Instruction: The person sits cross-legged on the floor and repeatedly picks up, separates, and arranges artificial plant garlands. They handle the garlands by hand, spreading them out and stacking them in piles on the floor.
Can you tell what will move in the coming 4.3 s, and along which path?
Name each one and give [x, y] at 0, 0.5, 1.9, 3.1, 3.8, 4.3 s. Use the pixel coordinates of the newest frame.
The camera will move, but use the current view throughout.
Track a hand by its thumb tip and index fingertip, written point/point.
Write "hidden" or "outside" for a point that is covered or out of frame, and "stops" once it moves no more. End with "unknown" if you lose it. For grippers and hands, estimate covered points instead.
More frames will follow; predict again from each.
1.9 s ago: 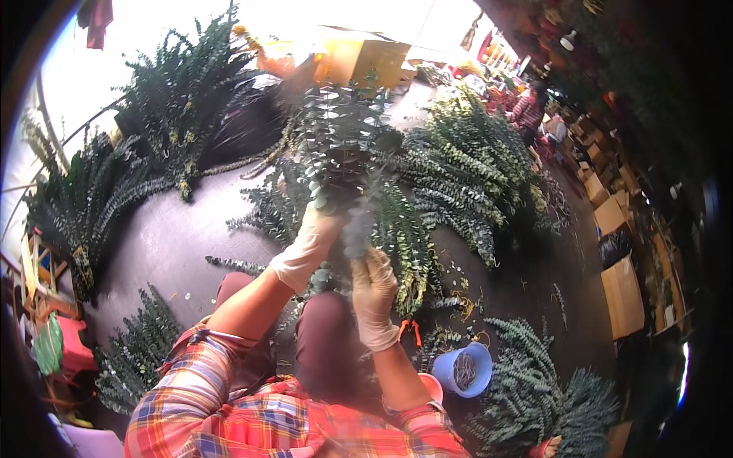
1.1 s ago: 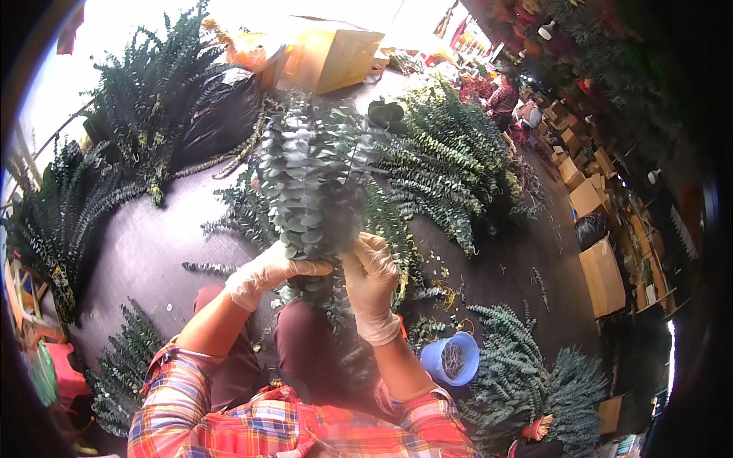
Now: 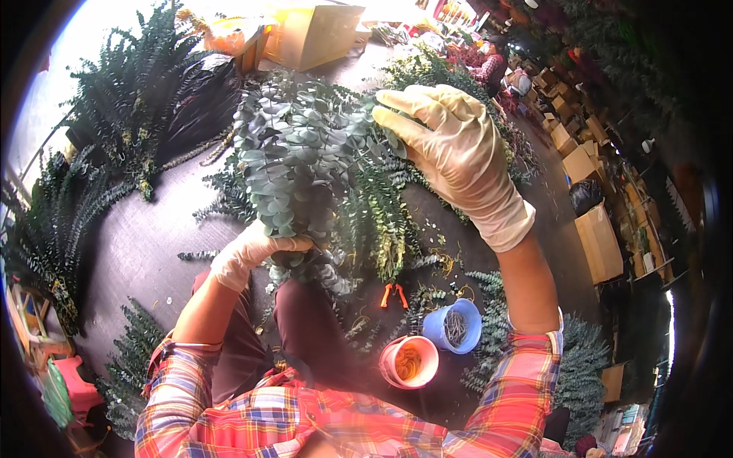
bunch of artificial eucalyptus stems: [298, 172] [319, 182] [217, 196] [191, 238] [219, 159] [215, 169]
left hand: [310, 246]/[319, 228] [310, 267]/[323, 238] [213, 163]/[220, 172] [125, 165]/[125, 165] [236, 166]/[234, 162] [227, 180]/[228, 174]
right hand: [419, 135]/[383, 112] [413, 128]/[408, 118] [276, 249]/[266, 252] [342, 221]/[358, 214] [284, 204]/[283, 182] [241, 211]/[240, 193]

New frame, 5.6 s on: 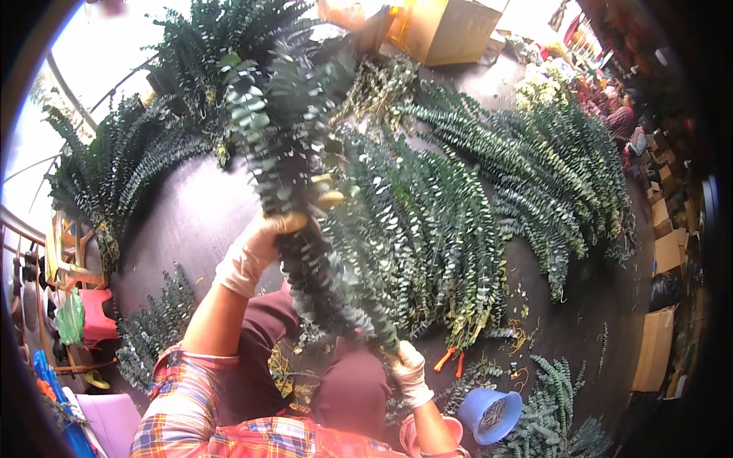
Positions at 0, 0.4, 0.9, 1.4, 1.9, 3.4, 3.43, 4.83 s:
bunch of artificial eucalyptus stems: [286, 195] [314, 196] [304, 191] [313, 201] [306, 186] [284, 193] [283, 192] [277, 211]
artificial eucalyptus stem: [349, 269] [372, 226] [347, 213] [338, 199] [318, 197] hidden hidden hidden
left hand: [303, 219]/[322, 180] [322, 249]/[351, 209] [322, 224]/[331, 189] [331, 228]/[344, 197] [329, 218]/[327, 189] [310, 224]/[302, 191] [307, 224]/[301, 190] [296, 225]/[293, 194]
right hand: [387, 351]/[384, 345] [377, 302]/[379, 283] [381, 319]/[384, 305] [357, 325]/[356, 307] [318, 286]/[356, 235] [306, 261]/[317, 227] [311, 263]/[320, 228] [423, 257]/[445, 245]

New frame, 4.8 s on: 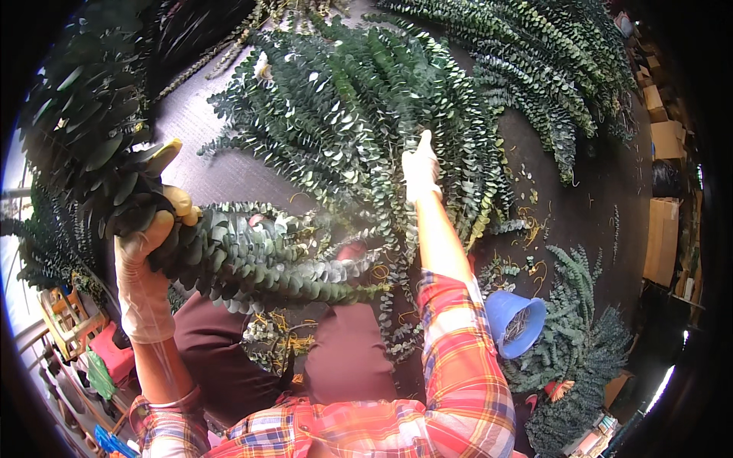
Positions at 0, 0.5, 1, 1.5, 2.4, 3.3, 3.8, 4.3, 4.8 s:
bunch of artificial eucalyptus stems: [143, 206] [156, 168] [167, 152] [180, 160] [146, 175] [164, 163] [173, 171] [149, 181] [137, 215]
artificial eucalyptus stem: [415, 143] [394, 43] [119, 151] [136, 196] [291, 72] [212, 155] [226, 171] hidden hidden
left hand: [165, 219]/[167, 161] [200, 227]/[206, 151] [207, 232]/[208, 159] [212, 248]/[218, 209] [182, 244]/[187, 141] [173, 210]/[176, 163] [172, 213]/[176, 170] [162, 213]/[163, 180] [123, 216]/[131, 181]
right hand: [401, 152]/[427, 132] [389, 182]/[386, 139] [288, 252]/[270, 220] [290, 245]/[274, 225] [349, 182]/[344, 162] [303, 247]/[289, 234] [282, 234]/[281, 228] [212, 230]/[202, 210] [411, 139]/[437, 122]

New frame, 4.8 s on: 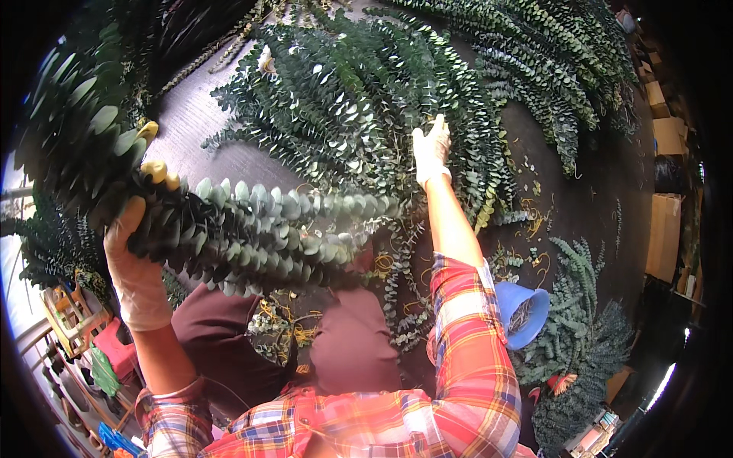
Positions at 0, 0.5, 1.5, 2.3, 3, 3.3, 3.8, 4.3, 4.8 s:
bunch of artificial eucalyptus stems: [143, 206] [147, 187] [118, 230] [133, 331] [137, 322] [144, 320] [147, 334] [141, 355] [141, 380]
artificial eucalyptus stem: hidden [425, 106] [224, 263] hidden hidden hidden hidden hidden hidden
left hand: [130, 207]/[137, 173] [155, 189]/[170, 158] [143, 342]/[136, 298] [65, 301]/[60, 258] [61, 296]/[59, 261] [60, 306]/[58, 260] [41, 301]/[36, 263] [28, 321]/[23, 276] unknown
right hand: [414, 130]/[439, 114] [427, 168]/[431, 145] [383, 280]/[355, 276] [335, 370]/[314, 330] [317, 332]/[311, 322] [306, 330]/[295, 324] [261, 357]/[243, 352] [286, 363]/[266, 346] [293, 362]/[280, 355]

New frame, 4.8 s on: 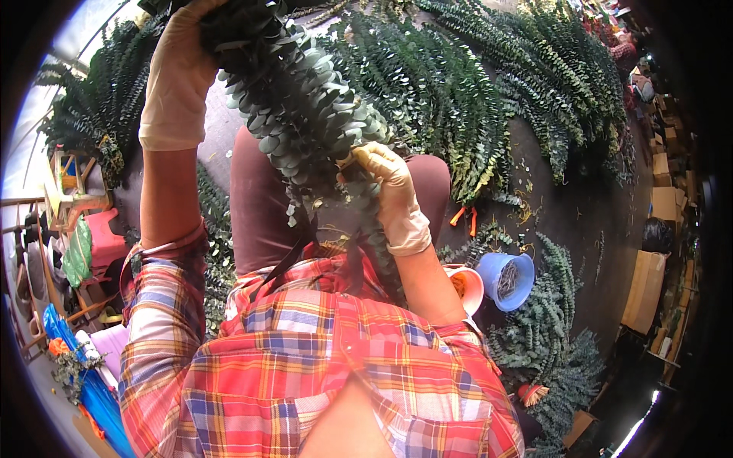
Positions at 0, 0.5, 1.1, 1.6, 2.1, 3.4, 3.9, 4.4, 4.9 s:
bunch of artificial eucalyptus stems: [275, 74] [297, 64] [350, 78] [375, 47] [450, 20] [528, 229] [505, 360] [460, 357] [439, 350]
right hand: [362, 157]/[348, 158] [369, 117]/[416, 42] [325, 42]/[331, 20] outside unknown

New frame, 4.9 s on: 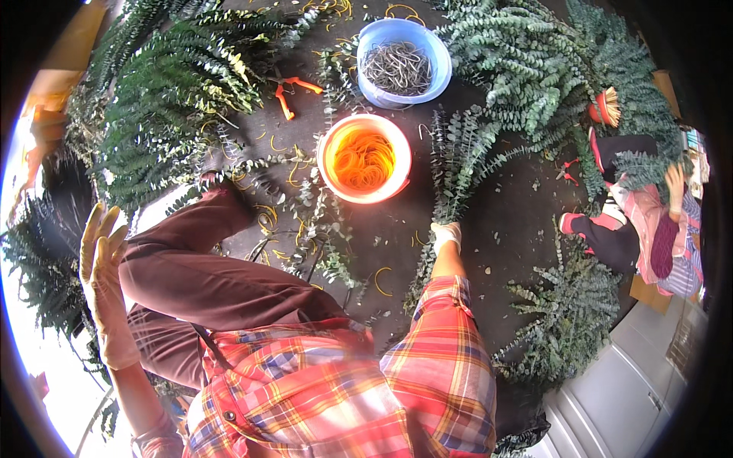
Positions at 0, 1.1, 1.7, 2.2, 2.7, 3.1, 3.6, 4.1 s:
artificial eucalyptus stem: hidden hidden hidden hidden [140, 146] [138, 228] [148, 241] [166, 248]
left hand: [93, 246]/[97, 208] [86, 268]/[89, 228] [68, 277]/[72, 258] [117, 229]/[129, 224] [138, 201]/[150, 192] [133, 217]/[141, 206] [143, 236]/[147, 226] [139, 243]/[150, 236]
right hand: [431, 225]/[444, 226] [447, 217]/[479, 220] [294, 135]/[294, 135] [173, 100]/[169, 82] [164, 160]/[164, 157] [158, 210]/[153, 205] [159, 226]/[152, 223] [178, 211]/[173, 204]

